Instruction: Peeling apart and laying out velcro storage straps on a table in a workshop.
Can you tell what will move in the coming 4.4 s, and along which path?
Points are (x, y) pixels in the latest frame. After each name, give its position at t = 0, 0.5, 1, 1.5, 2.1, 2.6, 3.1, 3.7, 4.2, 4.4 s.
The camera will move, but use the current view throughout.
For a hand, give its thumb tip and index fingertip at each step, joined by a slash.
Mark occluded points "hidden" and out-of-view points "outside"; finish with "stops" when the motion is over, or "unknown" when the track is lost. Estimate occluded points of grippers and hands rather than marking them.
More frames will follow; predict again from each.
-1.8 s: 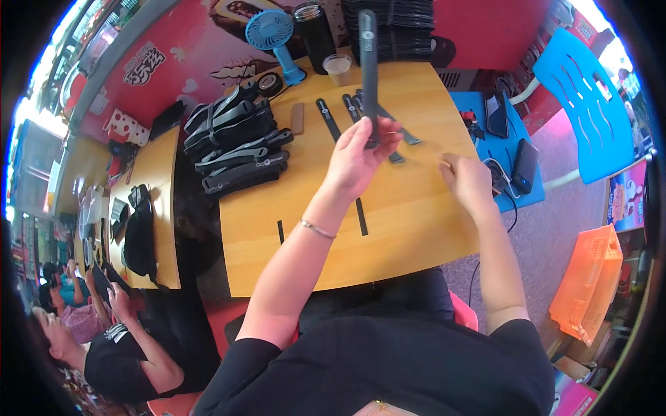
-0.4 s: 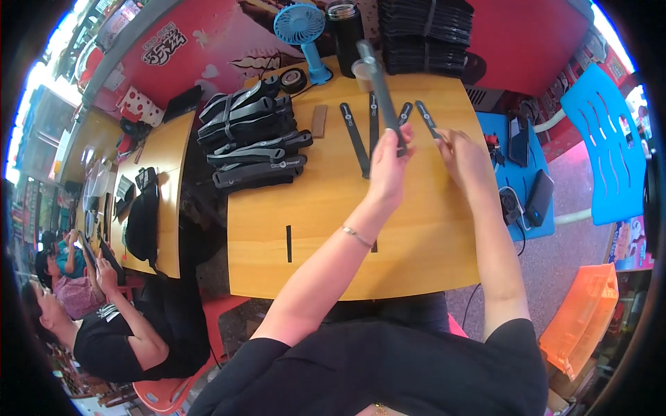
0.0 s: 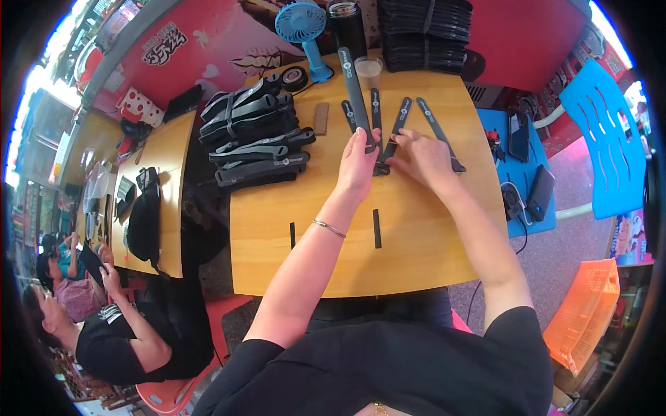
stack of black velcro straps: (356, 99) (365, 108) (317, 169) (252, 230) stops
black velcro strap: (354, 127) (354, 127) (354, 127) (354, 127) (354, 127) (358, 126) (345, 138) (340, 146) stops
black velcro strap: (377, 123) (377, 123) (377, 123) (377, 123) (377, 123) (382, 118) (367, 129) (359, 133) (364, 130) (366, 129)
black velcro strap: (396, 131) (403, 129) (402, 133) (402, 133) (402, 133) (402, 133) (406, 145) (388, 142) (392, 141) (396, 138)
black velcro strap: (440, 134) (440, 134) (440, 134) (440, 134) (440, 134) (444, 118) (457, 121) (462, 118) (462, 126) (462, 126)
thin wooden stick: hidden hidden hidden (390, 214) (411, 217) stops
left hand: (359, 127)/(376, 134) (360, 136)/(373, 142) (302, 209)/(315, 207) (271, 248)/(255, 235) (305, 211)/(291, 191) (387, 157)/(390, 139) (375, 171)/(378, 149) (381, 169)/(383, 152) (383, 168)/(385, 149) (384, 168)/(386, 148)
right hand: (397, 158)/(403, 138) (409, 158)/(410, 133) (426, 150)/(421, 139) (405, 218)/(394, 204) (426, 155)/(423, 139) (453, 134)/(451, 119) (466, 126)/(460, 118) (460, 121)/(460, 110) (391, 123)/(407, 110) (400, 121)/(409, 118)

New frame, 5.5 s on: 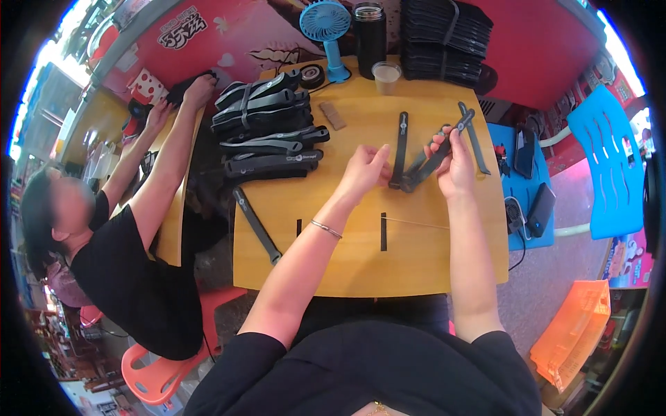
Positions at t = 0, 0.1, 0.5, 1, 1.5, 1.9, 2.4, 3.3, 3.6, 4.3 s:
black velcro strap: (401, 151) (401, 162) (382, 192) (347, 195) (309, 189) (294, 191) (173, 259) (319, 200) (347, 202) (311, 200)
black velcro strap: (419, 162) (420, 174) (404, 189) (381, 186) (323, 174) (307, 165) (176, 227) (346, 182) (378, 199) (420, 142)
black velcro strap: (441, 152) (439, 158) (430, 187) (428, 203) (429, 207) (431, 198) (522, 188) (467, 143) (451, 132) (451, 132)
left hand: (391, 144)/(384, 152) (390, 148)/(392, 161) (390, 173)/(411, 179) (379, 189)/(390, 190) (328, 168)/(336, 177) (315, 168)/(328, 170) (194, 227)/(212, 219) (349, 192)/(351, 202) (363, 202)/(369, 208) (322, 183)/(334, 188)
right hand: (461, 128)/(448, 128) (457, 129)/(444, 130) (452, 143)/(431, 144) (459, 169)/(436, 165) (466, 190)/(445, 182) (472, 179)/(452, 169) (519, 156)/(507, 146) (423, 122)/(429, 102) (386, 156)/(372, 149) (419, 135)/(426, 118)

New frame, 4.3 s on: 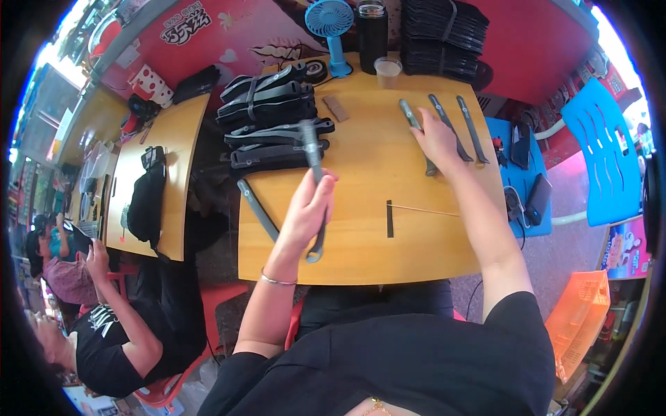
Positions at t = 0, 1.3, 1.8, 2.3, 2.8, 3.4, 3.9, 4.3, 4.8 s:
stack of black velcro straps: (260, 213) (260, 213) (260, 213) (260, 213) (261, 214) (247, 266) (303, 207) (274, 215) (264, 217)
black velcro strap: (317, 187) (388, 130) (405, 123) stops
thin wooden stick: (425, 210) (425, 210) (425, 210) (425, 210) (409, 205) (393, 222) (373, 243) (350, 266) (345, 259)
left hand: (329, 170)/(340, 176) (387, 149)/(396, 140) (409, 141)/(415, 129) (376, 152)/(380, 140) (285, 239)/(251, 219) (266, 293)/(266, 284) (312, 240)/(330, 221) (321, 251)/(312, 209) (324, 246)/(305, 208)
right hand: (418, 126)/(424, 110) (431, 138)/(428, 127) (432, 135)/(430, 124) (441, 147)/(439, 135) (424, 206)/(425, 193) (437, 201)/(433, 198) (393, 242)/(380, 226) (367, 261)/(351, 240) (373, 259)/(354, 246)

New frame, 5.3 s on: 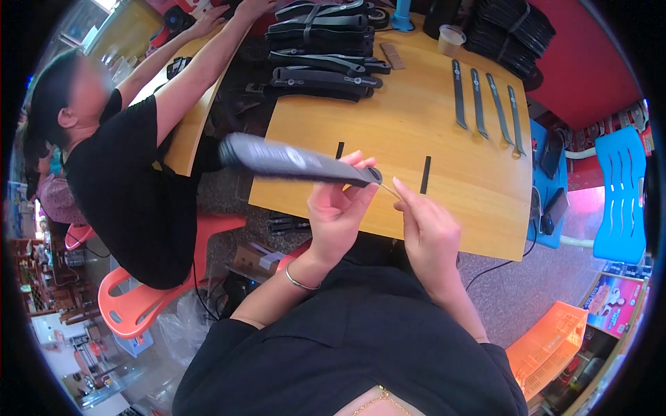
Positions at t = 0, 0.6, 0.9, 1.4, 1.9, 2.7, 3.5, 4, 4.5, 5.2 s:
stack of black velcro straps: (302, 164) (357, 199) (346, 139) (341, 111) (356, 105) (298, 149) (333, 159) (356, 164) (378, 167) (296, 170)
thin wooden stick: (392, 192) (388, 193) hidden hidden hidden hidden hidden hidden (388, 250) (551, 194)
left hand: (376, 186)/(360, 149) (376, 189)/(369, 160) (378, 186)/(364, 146) (381, 180)/(360, 131) (380, 182)/(371, 129) (368, 191)/(372, 160) (373, 225)/(385, 209) (379, 239)/(390, 223) (368, 192)/(384, 185) (289, 189)/(299, 200)
right hand: (408, 206)/(400, 178) (390, 194)/(382, 166) (389, 191)/(381, 171) (394, 183)/(385, 168) (395, 180)/(385, 168) (375, 197)/(378, 178) (377, 235)/(374, 213) (384, 216)/(381, 211) (375, 235)/(372, 220) (598, 155)/(591, 136)

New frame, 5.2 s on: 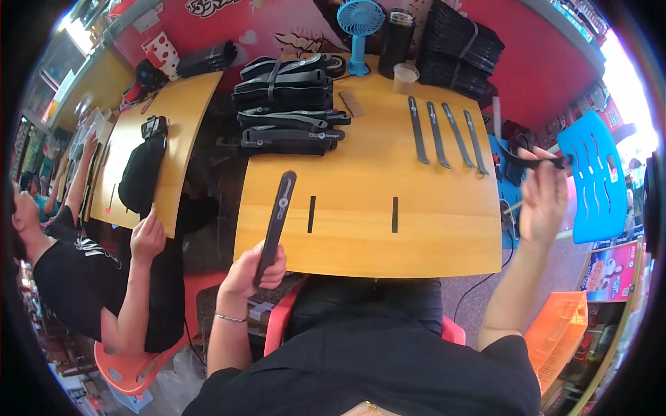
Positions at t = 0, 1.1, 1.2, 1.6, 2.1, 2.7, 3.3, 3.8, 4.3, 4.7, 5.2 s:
stack of black velcro straps: (275, 229) (276, 207) (277, 208) (303, 199) (321, 186) (361, 150) (299, 153) (381, 116) (388, 117) (368, 125) (306, 169)
black velcro strap: (417, 130) (417, 130) (417, 130) (417, 130) (417, 130) (417, 130) (398, 132) (419, 136) (406, 128) stops
black velcro strap: (517, 160) (402, 138) (401, 137) (399, 144) (392, 157) (382, 162) (350, 164) (397, 136) (392, 125) (391, 124) hidden
thin wooden stick: (512, 208) hidden hidden hidden (394, 194) hidden hidden hidden hidden hidden hidden
left hand: (270, 246)/(281, 255) (275, 222)/(290, 226) (276, 222)/(291, 226) (301, 216)/(315, 221) (343, 197)/(342, 201) (387, 176)/(372, 174) (349, 198)/(326, 192) (399, 139)/(387, 144) (399, 138)/(391, 140) (374, 133)/(379, 147) (316, 176)/(330, 158)
right hand: (553, 159)/(544, 143) (395, 173)/(393, 163) (395, 175)/(389, 164) (398, 175)/(380, 170) (396, 184)/(382, 179) (407, 150)/(414, 146) (402, 140)/(415, 135) (422, 143)/(424, 129) (411, 131)/(411, 125) (394, 141)/(396, 128) (401, 149)/(399, 133)

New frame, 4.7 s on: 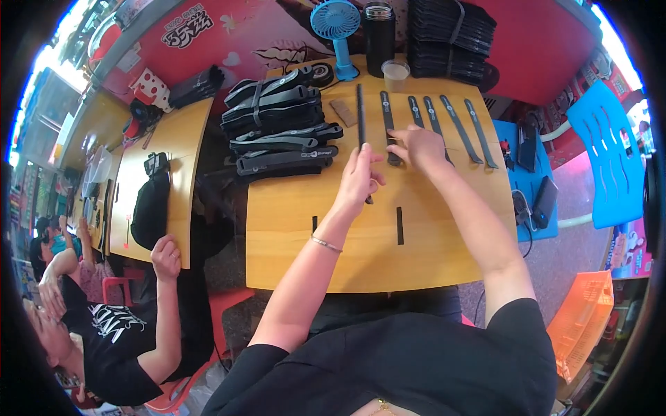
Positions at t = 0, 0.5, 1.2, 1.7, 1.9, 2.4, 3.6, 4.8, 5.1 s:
stack of black velcro straps: (362, 135) (300, 196) (305, 213) (280, 210) (277, 211) (266, 223) (310, 299) (288, 163) (291, 164)
thin wooden stick: hidden hidden hidden (366, 254) (365, 253) (363, 251) (343, 241) hidden hidden
left hand: (369, 144)/(378, 156) (310, 204)/(324, 180) (348, 232)/(333, 193) (338, 235)/(313, 195) (341, 237)/(313, 196) (342, 243)/(315, 204) (342, 245)/(317, 236) (339, 237)/(314, 199) (344, 236)/(323, 200)
right hand: (394, 145)/(396, 131) (397, 161)/(394, 142) (377, 250)/(365, 219) (374, 256)/(359, 230) (374, 255)/(358, 230) (372, 255)/(354, 230) (349, 240)/(339, 222) (345, 235)/(339, 226) (349, 237)/(340, 228)

